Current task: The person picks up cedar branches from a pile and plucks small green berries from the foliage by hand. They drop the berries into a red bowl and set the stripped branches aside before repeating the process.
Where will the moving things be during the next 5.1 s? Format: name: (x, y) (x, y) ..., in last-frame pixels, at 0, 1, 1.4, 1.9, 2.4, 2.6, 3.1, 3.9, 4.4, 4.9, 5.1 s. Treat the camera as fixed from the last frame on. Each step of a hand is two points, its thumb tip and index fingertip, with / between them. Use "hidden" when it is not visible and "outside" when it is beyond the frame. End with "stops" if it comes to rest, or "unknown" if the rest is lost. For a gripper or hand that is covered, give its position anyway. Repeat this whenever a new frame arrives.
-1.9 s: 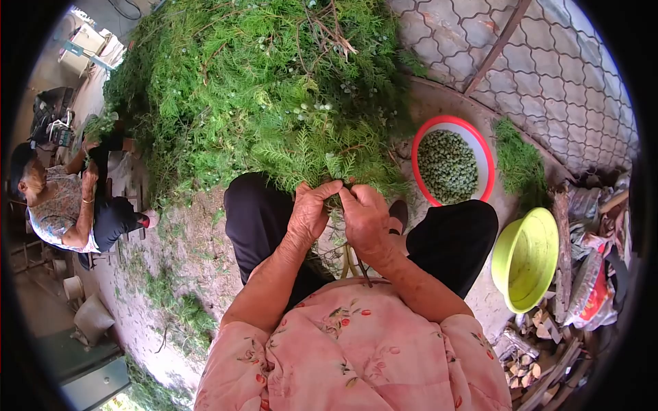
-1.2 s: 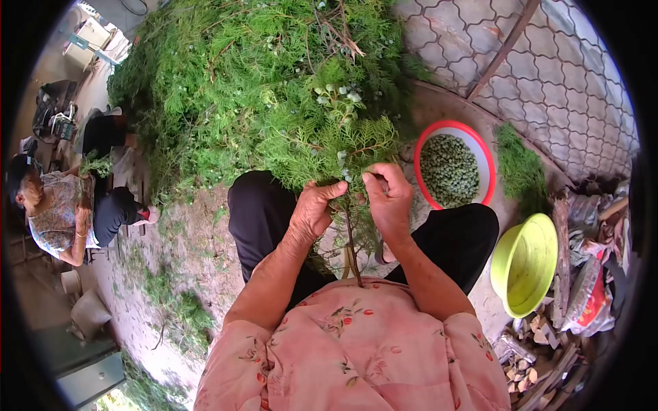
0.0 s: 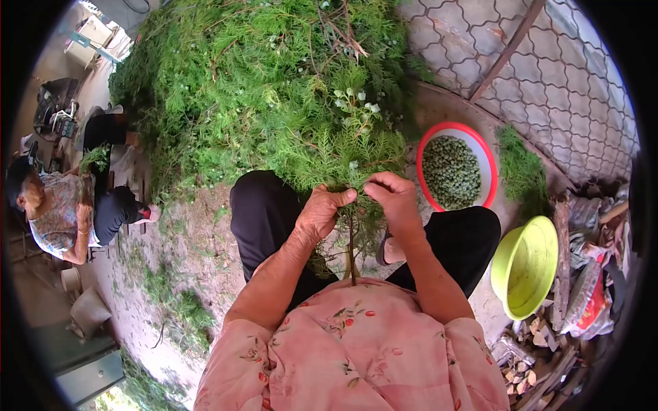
cedar branch with green berries: (339, 156) (336, 155) (337, 153) (339, 156) (346, 158) (353, 159) (332, 151) (343, 166) (362, 172) (354, 177) (353, 176)
left hand: (356, 190)/(355, 182) (353, 180)/(350, 173) (353, 184)/(350, 178) (360, 187)/(359, 177) (361, 185)/(360, 182) (363, 184)/(359, 184) (322, 154)/(319, 169) (321, 153)/(320, 158) (344, 175)/(346, 183) (360, 185)/(359, 181) (349, 177)/(352, 177)
right hand: (367, 187)/(368, 185) (366, 188)/(368, 179) (381, 173)/(376, 165) (364, 179)/(363, 168) (380, 182)/(375, 177) (382, 183)/(375, 179) (478, 163)/(478, 161) (382, 198)/(376, 197) (388, 187)/(384, 182) (357, 198)/(360, 181) (353, 201)/(359, 181)

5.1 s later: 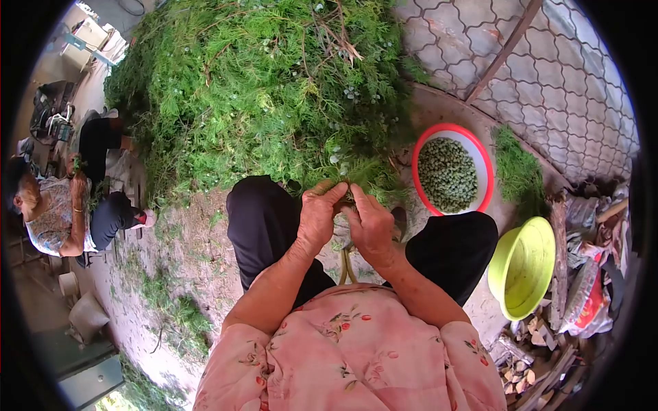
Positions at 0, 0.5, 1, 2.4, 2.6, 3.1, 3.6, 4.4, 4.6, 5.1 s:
cedar branch with green berries: (347, 183) (345, 189) (341, 190) (344, 189) (344, 191) (346, 191) (348, 193) stops
left hand: (344, 184)/(347, 184) (327, 181)/(330, 179) (341, 186)/(339, 187) (340, 183)/(336, 192) (343, 185)/(335, 194) (345, 189)/(340, 194) (346, 189)/(344, 194) (349, 197)/(345, 196) (345, 192)/(342, 195) (350, 194)/(351, 197)
right hand: (348, 208)/(354, 188) (377, 178)/(375, 164) (352, 185)/(350, 173) (355, 195)/(352, 179) (356, 193)/(353, 180) (366, 186)/(361, 185) (357, 186)/(357, 176) (370, 178)/(363, 187) (389, 165)/(378, 170) (362, 188)/(355, 182)

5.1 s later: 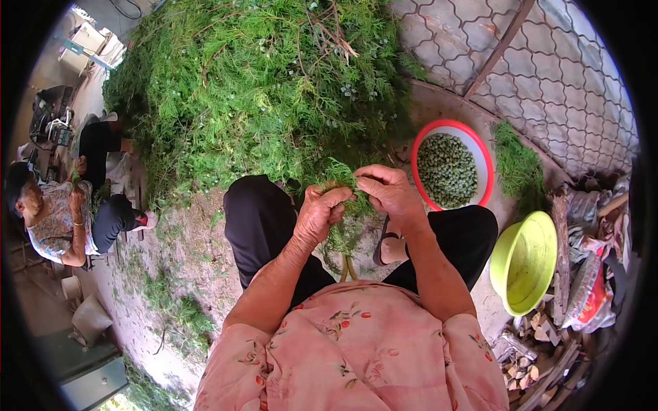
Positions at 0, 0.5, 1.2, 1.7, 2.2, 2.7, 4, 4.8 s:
cedar branch with green berries: (347, 192) (347, 194) (357, 189) (351, 197) (362, 201) (375, 157) (332, 97) (327, 92)
left hand: (347, 190)/(348, 193) (342, 188)/(344, 192) (330, 179)/(335, 186) (322, 172)/(330, 178) (385, 232)/(390, 214) (362, 213)/(367, 200) (314, 128)/(310, 123) (324, 101)/(332, 97)
right hand: (358, 184)/(352, 179) (366, 184)/(358, 174) (479, 149)/(467, 143) (363, 210)/(363, 223) (348, 222)/(348, 222) (364, 212)/(368, 201) (363, 182)/(349, 177) (354, 170)/(355, 139)

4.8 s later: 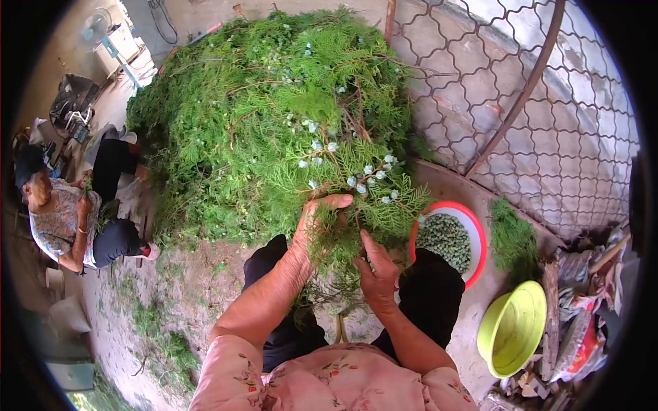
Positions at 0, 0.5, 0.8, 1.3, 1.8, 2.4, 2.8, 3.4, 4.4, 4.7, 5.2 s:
cedar branch with green berries: (347, 190) (347, 159) (347, 159) (347, 160) (341, 161) (340, 162) (338, 163) (346, 161) stops
left hand: (345, 200)/(351, 195) (353, 154)/(356, 157) (359, 158)/(356, 154) (357, 158)/(358, 157) (357, 161)/(356, 158) (362, 157)/(363, 161) (355, 155)/(357, 165) (367, 159)/(366, 158) (357, 148)/(363, 163) (360, 153)/(366, 164) (358, 151)/(368, 158)
right hand: (361, 258)/(366, 234) (388, 160)/(391, 148) (366, 158)/(371, 147) (366, 154)/(367, 142) (377, 145)/(372, 141) (366, 154)/(368, 147) (388, 137)/(383, 134) (374, 150)/(372, 149) (374, 157)/(369, 155) (371, 158)/(367, 157) (378, 155)/(372, 153)

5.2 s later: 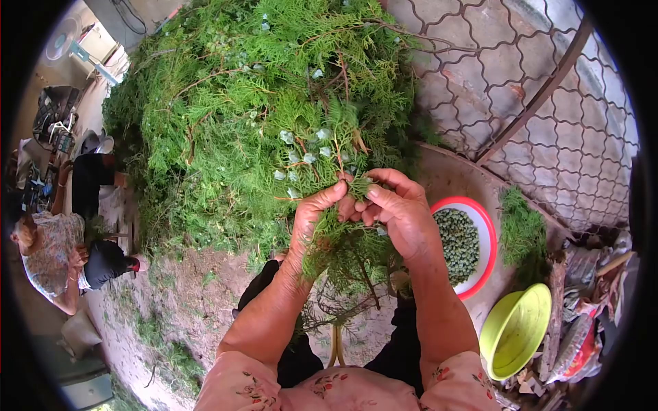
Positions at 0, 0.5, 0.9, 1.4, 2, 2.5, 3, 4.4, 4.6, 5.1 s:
cedar branch with green berries: (329, 197) (335, 198) (326, 198) (323, 197) (329, 200) (342, 200) (359, 204) (361, 206) (363, 206) (367, 207)
left hand: (341, 181)/(357, 186) (350, 184)/(358, 202) (338, 178)/(350, 176) (343, 181)/(346, 190) (319, 167)/(314, 188) (353, 178)/(361, 181) (376, 194)/(384, 198) (387, 210)/(388, 212) (389, 212)/(389, 212) (393, 222)/(389, 218)
right hand: (372, 187)/(364, 178) (379, 181)/(371, 172) (396, 172)/(383, 162) (366, 187)/(357, 178) (487, 209)/(489, 198) (451, 185)/(447, 175) (398, 188)/(391, 184) (433, 177)/(426, 168) (428, 178)/(423, 171) (445, 177)/(431, 165)

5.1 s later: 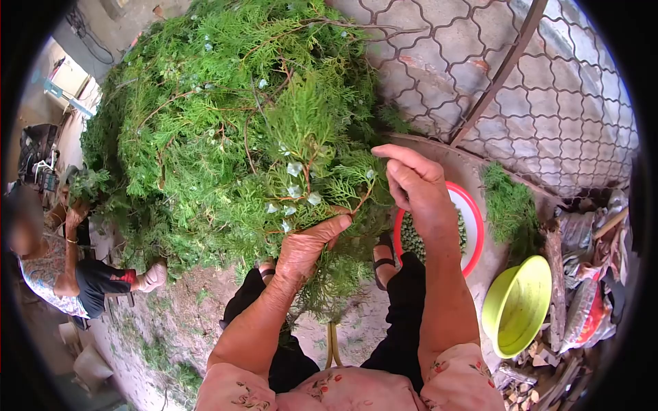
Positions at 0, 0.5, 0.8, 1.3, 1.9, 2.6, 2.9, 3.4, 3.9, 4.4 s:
cedar branch with green berries: (321, 208) (322, 206) (309, 209) stops
left hand: (348, 219)/(346, 215) (348, 215)/(346, 212) (328, 201)/(332, 204) (308, 189)/(320, 190) (324, 202)/(326, 189) (335, 217)/(333, 202) (332, 214)/(329, 193) (325, 214)/(321, 191) (314, 211)/(306, 185) (312, 211)/(302, 184)
right hand: (393, 165)/(377, 155) (386, 171)/(380, 166) (444, 165)/(440, 159) (460, 176)/(459, 167) (361, 206)/(362, 203) (412, 162)/(405, 158) (363, 202)/(359, 190) (409, 159)/(399, 157) (405, 158)/(391, 166) (396, 165)/(384, 172)

